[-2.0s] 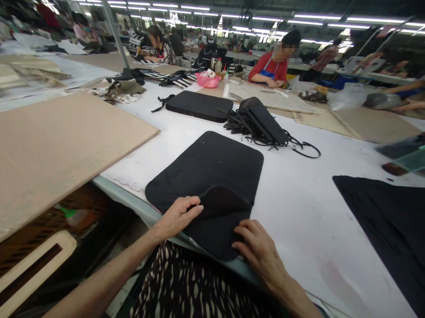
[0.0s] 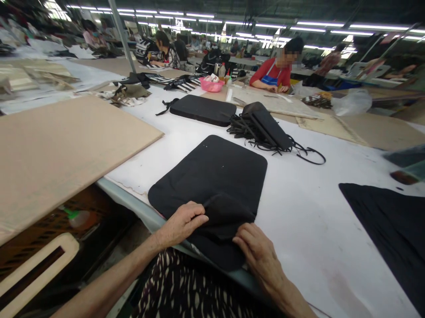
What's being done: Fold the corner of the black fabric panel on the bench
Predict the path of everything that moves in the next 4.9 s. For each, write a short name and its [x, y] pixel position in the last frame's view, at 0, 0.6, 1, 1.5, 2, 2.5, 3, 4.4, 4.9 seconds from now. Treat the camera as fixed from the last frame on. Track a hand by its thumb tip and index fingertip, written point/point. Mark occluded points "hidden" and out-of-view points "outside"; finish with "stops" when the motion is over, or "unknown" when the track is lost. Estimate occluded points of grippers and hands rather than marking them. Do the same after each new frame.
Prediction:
left hand: [207, 218]/[198, 226] [209, 226]/[200, 229] [210, 225]/[202, 230] [205, 230]/[213, 205] [207, 221]/[214, 226] [207, 220]/[214, 226] [207, 222]/[213, 228] [207, 222]/[212, 228] [208, 226]/[214, 228]
right hand: [236, 238]/[237, 247] [237, 237]/[238, 245] [237, 235]/[238, 243] [233, 216]/[238, 228] [234, 217]/[237, 219] [237, 227]/[238, 209] [229, 214]/[227, 206] [234, 218]/[232, 222] [241, 209]/[241, 206]

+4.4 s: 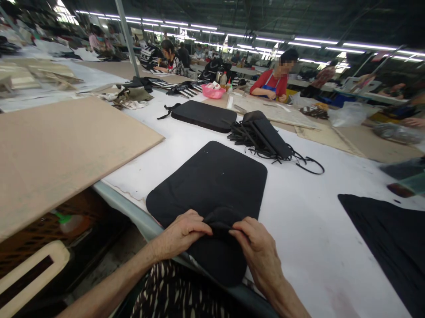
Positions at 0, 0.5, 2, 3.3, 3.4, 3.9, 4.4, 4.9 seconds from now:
left hand: [208, 231]/[212, 238] [208, 235]/[214, 237] [206, 225]/[201, 233] [207, 228]/[204, 234] [207, 228]/[204, 234] [207, 229]/[205, 234] [210, 237]/[202, 242] [207, 227]/[199, 238]
right hand: [235, 227]/[233, 231] [243, 218]/[243, 215] [241, 268]/[239, 257] [242, 267]/[234, 240] [244, 255]/[233, 249] [239, 246]/[238, 251] [236, 239]/[234, 243] [255, 261]/[253, 235]

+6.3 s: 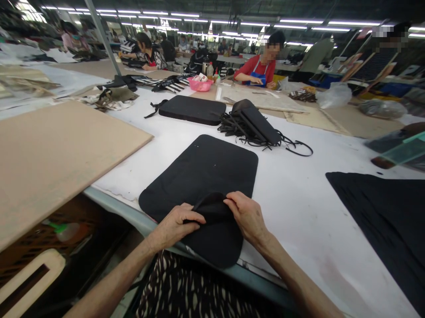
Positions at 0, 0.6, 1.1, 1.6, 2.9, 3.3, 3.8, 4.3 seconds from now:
left hand: [198, 224]/[206, 226] [198, 223]/[206, 224] [198, 223]/[205, 224] [198, 222]/[206, 224] [203, 233]/[205, 228] [199, 217]/[196, 225] [200, 216]/[191, 226] [203, 238]/[195, 229]

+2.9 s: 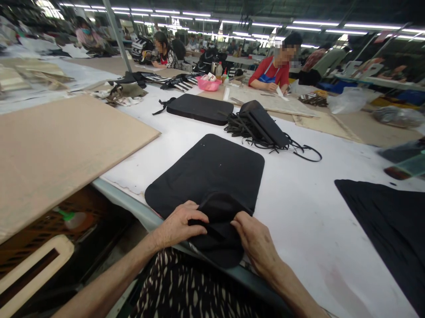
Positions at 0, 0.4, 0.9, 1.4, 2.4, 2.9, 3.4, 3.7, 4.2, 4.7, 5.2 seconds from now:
left hand: [207, 231]/[208, 226] [204, 215]/[200, 223] [205, 214]/[196, 223] [207, 236]/[199, 227] [206, 216]/[193, 224] [207, 223]/[194, 228] [208, 223]/[195, 229] [206, 217]/[194, 226] [205, 216]/[192, 225] [205, 217]/[195, 225] [204, 231]/[199, 226]
right hand: [235, 221]/[237, 230] [238, 243]/[243, 225] [234, 235]/[237, 243] [235, 219]/[238, 227] [233, 237]/[234, 241] [234, 222]/[236, 230] [241, 224]/[244, 234] [247, 227]/[247, 231] [235, 241]/[238, 249] [234, 224]/[238, 233] [235, 216]/[238, 227]

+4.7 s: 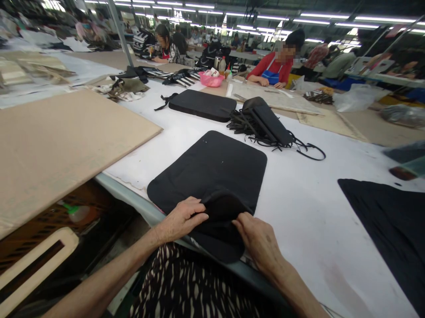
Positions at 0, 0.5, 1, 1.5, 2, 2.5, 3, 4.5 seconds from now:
left hand: [207, 214]/[197, 221] [206, 227]/[201, 222] [208, 213]/[197, 222] [208, 212]/[195, 221] [207, 212]/[195, 221] [208, 213]/[195, 222] [208, 213]/[197, 222] [208, 218]/[198, 221]
right hand: [236, 221]/[240, 230] [237, 213]/[240, 224] [249, 231]/[249, 216] [236, 250]/[232, 255] [236, 254]/[234, 248] [238, 232]/[238, 242] [236, 224]/[241, 235] [234, 224]/[236, 218]

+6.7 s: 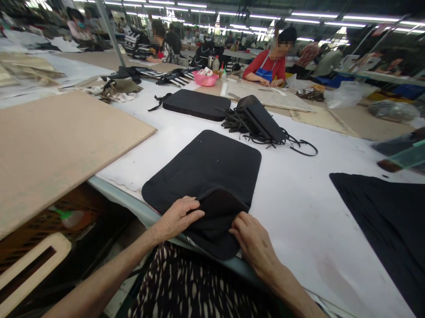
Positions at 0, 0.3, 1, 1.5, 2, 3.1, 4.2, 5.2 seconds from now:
left hand: [204, 211]/[191, 220] [205, 215]/[194, 220] [204, 212]/[191, 220] [204, 213]/[193, 221] [206, 228]/[198, 219] [202, 208]/[191, 218] [207, 228]/[197, 220] [203, 210]/[192, 219]
right hand: [233, 227]/[234, 234] [234, 217]/[235, 225] [240, 234]/[238, 229] [237, 226]/[237, 234] [234, 216]/[238, 225] [233, 239]/[234, 237] [234, 215]/[236, 224] [233, 238]/[235, 236]

